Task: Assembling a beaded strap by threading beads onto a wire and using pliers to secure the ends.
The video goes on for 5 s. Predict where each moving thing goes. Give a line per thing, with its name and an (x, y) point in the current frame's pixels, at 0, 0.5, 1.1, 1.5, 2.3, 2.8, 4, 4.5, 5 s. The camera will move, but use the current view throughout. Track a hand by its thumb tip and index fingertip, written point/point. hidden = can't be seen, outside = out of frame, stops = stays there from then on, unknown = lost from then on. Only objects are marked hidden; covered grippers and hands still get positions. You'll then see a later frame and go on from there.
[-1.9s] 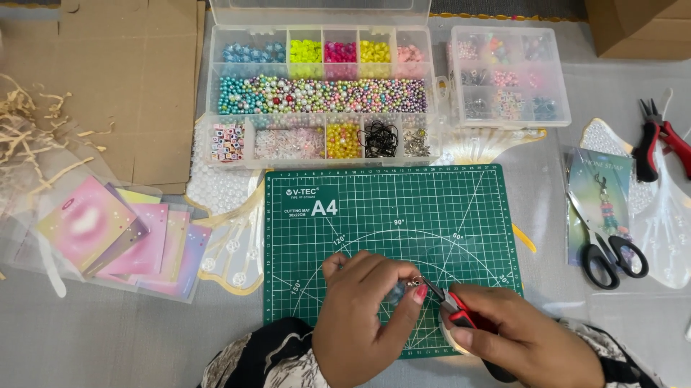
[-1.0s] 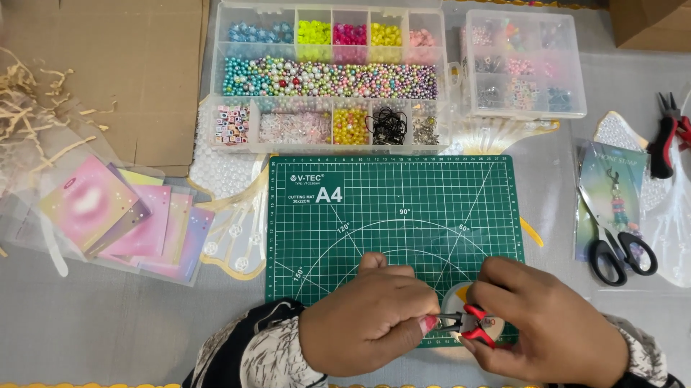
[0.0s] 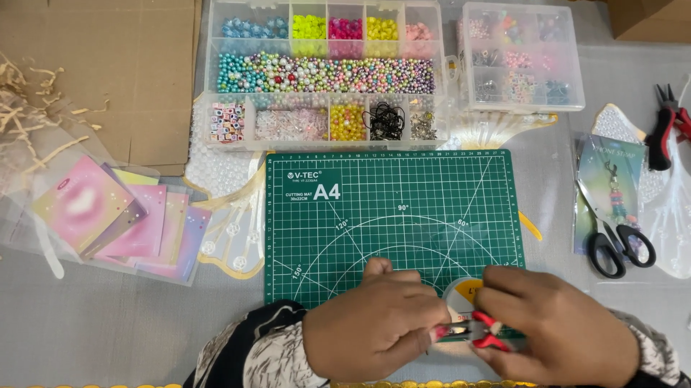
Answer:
red-handled round-nose pliers: (485, 331) (490, 331) (464, 335) (464, 334) (461, 338) (459, 336) (455, 321) (450, 339) (456, 327)
left hand: (432, 329)/(428, 338) (426, 286)/(432, 277) (430, 280)/(434, 271) (434, 277)/(437, 273) (431, 276)/(441, 273) (430, 276)/(440, 274) (429, 278)/(428, 270) (421, 275)/(431, 263) (432, 282)/(439, 273)
right hand: (478, 346)/(491, 327) (512, 330)/(500, 370) (480, 344)/(466, 377) (478, 346)/(468, 377) (479, 348)/(465, 378) (475, 347)/(461, 377) (475, 329)/(453, 360) (450, 354)/(410, 363) (449, 330)/(426, 367)

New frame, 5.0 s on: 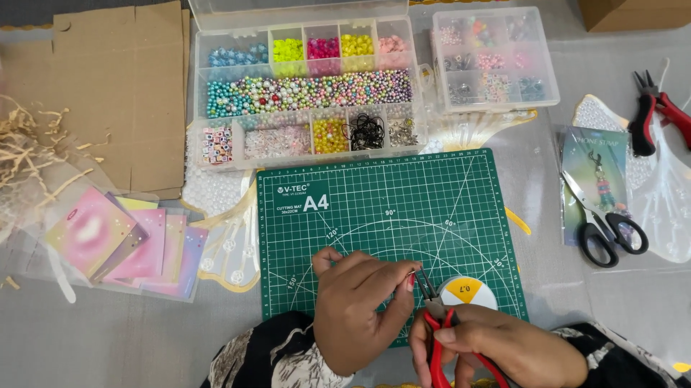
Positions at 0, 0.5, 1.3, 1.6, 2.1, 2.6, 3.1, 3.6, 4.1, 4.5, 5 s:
red-handled round-nose pliers: (439, 320) (435, 315) (439, 315) (440, 308) (445, 326) (443, 326) (437, 321) (446, 318) (462, 339) (464, 347) (465, 344)
pearl and blue beaded strap: hidden hidden hidden hidden hidden hidden hidden (403, 301) (409, 301) (415, 311) (415, 315)
white spool of Crystal Tec cord: (466, 302) (466, 302) (491, 289) stops
left hand: (410, 277)/(419, 268) (414, 278)/(413, 272) (412, 272)/(412, 285) (419, 274)/(411, 294) (411, 285)/(416, 286) (409, 285)/(413, 288) (411, 288)/(411, 294) (423, 297)/(433, 280) (430, 305)/(440, 296) (433, 316)/(439, 305) (436, 322)/(438, 311)
right hand: (431, 323)/(414, 361) (421, 322)/(424, 370) (426, 330)/(443, 340) (435, 326)/(453, 320) (452, 365)/(445, 372) (434, 332)/(447, 374) (431, 351)/(439, 350) (448, 360)/(435, 345) (459, 358)/(467, 386) (459, 371)/(468, 387) (448, 364)/(476, 372)

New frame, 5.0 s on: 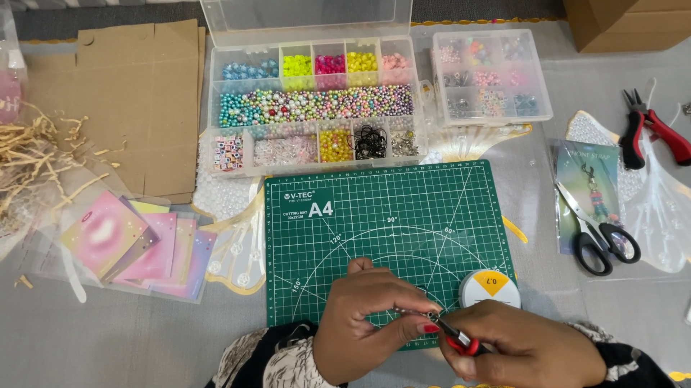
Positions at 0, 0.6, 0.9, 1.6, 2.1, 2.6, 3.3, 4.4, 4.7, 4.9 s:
red-handled round-nose pliers: (462, 342) (467, 348) (466, 348) (464, 341) (478, 351) (469, 345) (460, 329) (510, 288) (473, 296) (500, 274)
pearl and blue beaded strap: (415, 313) (433, 330) (434, 330) (437, 332) (439, 333) (435, 327) hidden (415, 305) (420, 312) (409, 315)
left hand: (435, 319)/(436, 308) (436, 332)/(445, 313) (439, 334)/(449, 322) (436, 312)/(441, 326) (447, 324)/(451, 329) (438, 316)/(446, 320) (436, 313)/(444, 305) (415, 285)/(438, 285) (419, 288)/(444, 283) (414, 285)/(438, 266)
right hand: (446, 360)/(473, 369) (451, 365)/(472, 367) (451, 363)/(457, 368) (460, 355)/(472, 344) (467, 367)/(498, 375) (452, 359)/(484, 366) (450, 344)/(462, 355) (476, 300)/(462, 279) (444, 304)/(441, 296) (462, 279)/(465, 279)

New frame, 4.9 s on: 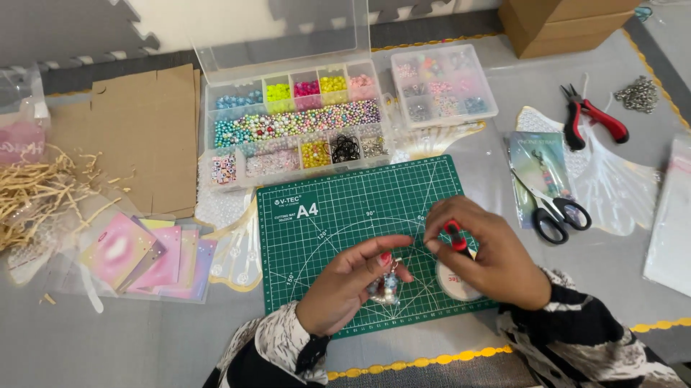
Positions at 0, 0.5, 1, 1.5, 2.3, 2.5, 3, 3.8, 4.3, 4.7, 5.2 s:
red-handled round-nose pliers: (457, 238) (458, 194) (457, 198) (463, 182) (476, 181) stops
pearl and blue beaded strap: (388, 285) (393, 278) (378, 249) (352, 239) (356, 232) (357, 232) (373, 252) (377, 262) (379, 263) (382, 263) (378, 251)
black-handled scissors: (546, 204) (546, 204) (546, 204) (546, 204) (545, 202) (549, 210) (557, 230) (417, 281) (416, 283) (419, 282) (548, 225)
left hand: (390, 259)/(412, 244) (389, 277)/(404, 263) (382, 255)/(393, 249) (355, 228)/(367, 219) (359, 229)/(362, 208) (368, 237)/(366, 214) (372, 242)/(378, 231) (377, 252)/(382, 236) (381, 253)/(386, 241) (380, 253)/(386, 240) (367, 244)/(379, 219)
right hand: (426, 246)/(429, 245) (438, 205)/(433, 197) (439, 211)/(432, 203) (456, 185)/(469, 167) (554, 227)/(559, 195) (553, 229)/(560, 195) (545, 258)/(553, 211) (410, 308)/(422, 260) (410, 306)/(421, 263) (413, 305)/(423, 265) (559, 245)/(566, 220)

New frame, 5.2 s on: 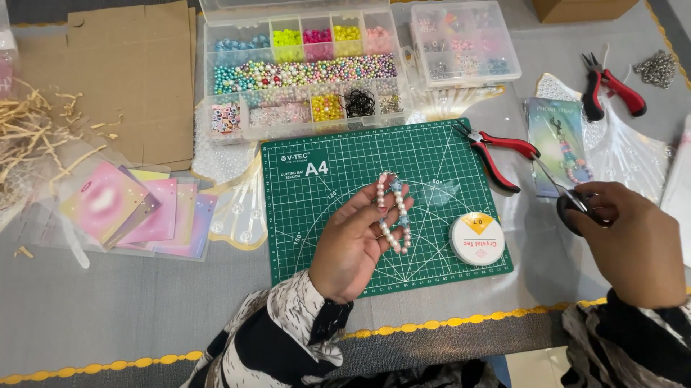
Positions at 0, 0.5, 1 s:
pearl and blue beaded strap: (393, 213) (397, 218) (384, 224)
left hand: (383, 204)/(394, 180) (382, 206)/(401, 184) (384, 229)/(389, 189)
right hand: (572, 215)/(580, 191) (500, 190)/(487, 168) (397, 205)/(388, 185)

